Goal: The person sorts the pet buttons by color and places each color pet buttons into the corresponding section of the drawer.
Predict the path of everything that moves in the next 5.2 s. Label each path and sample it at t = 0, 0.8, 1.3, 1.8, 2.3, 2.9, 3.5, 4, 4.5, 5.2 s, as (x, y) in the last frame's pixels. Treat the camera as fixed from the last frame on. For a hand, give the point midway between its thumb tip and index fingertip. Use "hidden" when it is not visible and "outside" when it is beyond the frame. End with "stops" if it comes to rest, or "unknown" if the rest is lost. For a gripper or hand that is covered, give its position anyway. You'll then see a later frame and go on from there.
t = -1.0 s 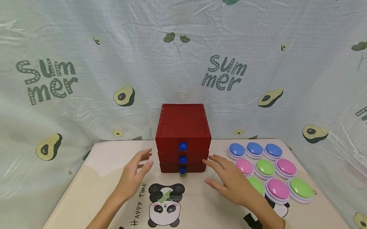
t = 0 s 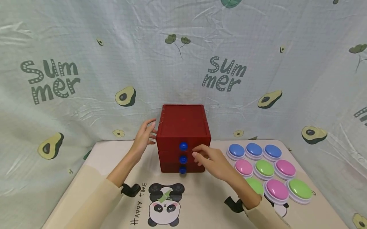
red top drawer with blue knob: (183, 144) (183, 144) (183, 144) (184, 144) (184, 144) (184, 147) (184, 150) (185, 152) (184, 152) (184, 157)
left hand: (153, 121) (163, 121) stops
right hand: (190, 154) (179, 151) (178, 152) (179, 152) (179, 153) (180, 158) (179, 163) (181, 167) (181, 163) (182, 173)

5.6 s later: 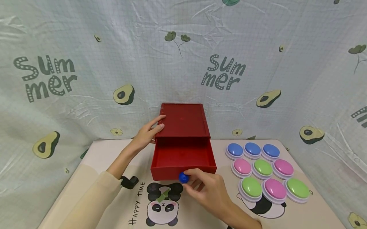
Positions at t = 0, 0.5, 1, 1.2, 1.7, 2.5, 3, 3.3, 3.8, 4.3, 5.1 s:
blue pet button with white base: (235, 151) (235, 151) (235, 151) (235, 151) (235, 151) (235, 151) (235, 151) (235, 151) (233, 150) (233, 150) (232, 142)
right hand: (181, 181) (180, 186) (179, 187) (179, 188) (179, 189) (224, 153) (232, 135) (230, 142) (228, 147) (228, 150) (226, 142)

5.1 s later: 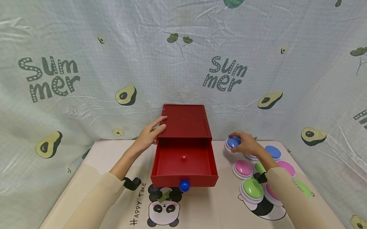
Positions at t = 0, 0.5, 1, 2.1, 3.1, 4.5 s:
blue pet button with white base: (233, 144) (232, 135) (229, 130) (181, 152) (173, 161) (172, 163)
right hand: (227, 143) (226, 135) (221, 131) (174, 154) (168, 165) (166, 167)

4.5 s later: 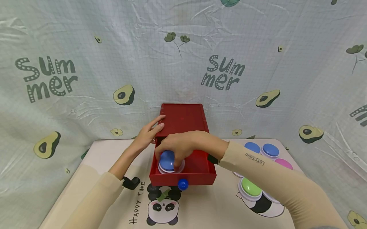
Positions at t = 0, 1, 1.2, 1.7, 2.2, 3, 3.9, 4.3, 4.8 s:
blue pet button with white base: (252, 148) (252, 148) (252, 148) (252, 148) (252, 148) (251, 149) (249, 144) (245, 138) (240, 132)
right hand: (164, 166) (181, 132) (197, 125) (228, 124) (241, 139) (244, 149) (243, 143) (239, 139) (233, 132)

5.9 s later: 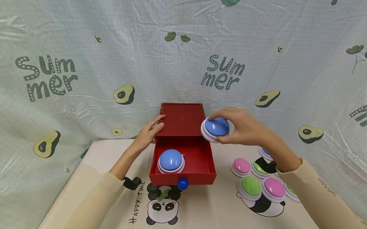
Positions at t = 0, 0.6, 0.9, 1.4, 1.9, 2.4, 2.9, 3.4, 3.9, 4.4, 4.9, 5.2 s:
blue pet button with white base: (216, 128) (199, 143) (196, 150) (195, 155) (195, 155) (195, 155) (196, 156) (195, 155) (196, 158) stops
right hand: (210, 131) (193, 146) (191, 154) (190, 159) (190, 160) (190, 160) (191, 158) (190, 157) (191, 161) stops

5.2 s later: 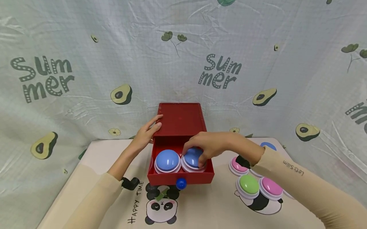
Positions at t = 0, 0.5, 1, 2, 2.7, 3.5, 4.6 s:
right hand: (188, 162) (187, 164) (186, 161) (185, 160) (185, 159) (226, 129) (264, 144)

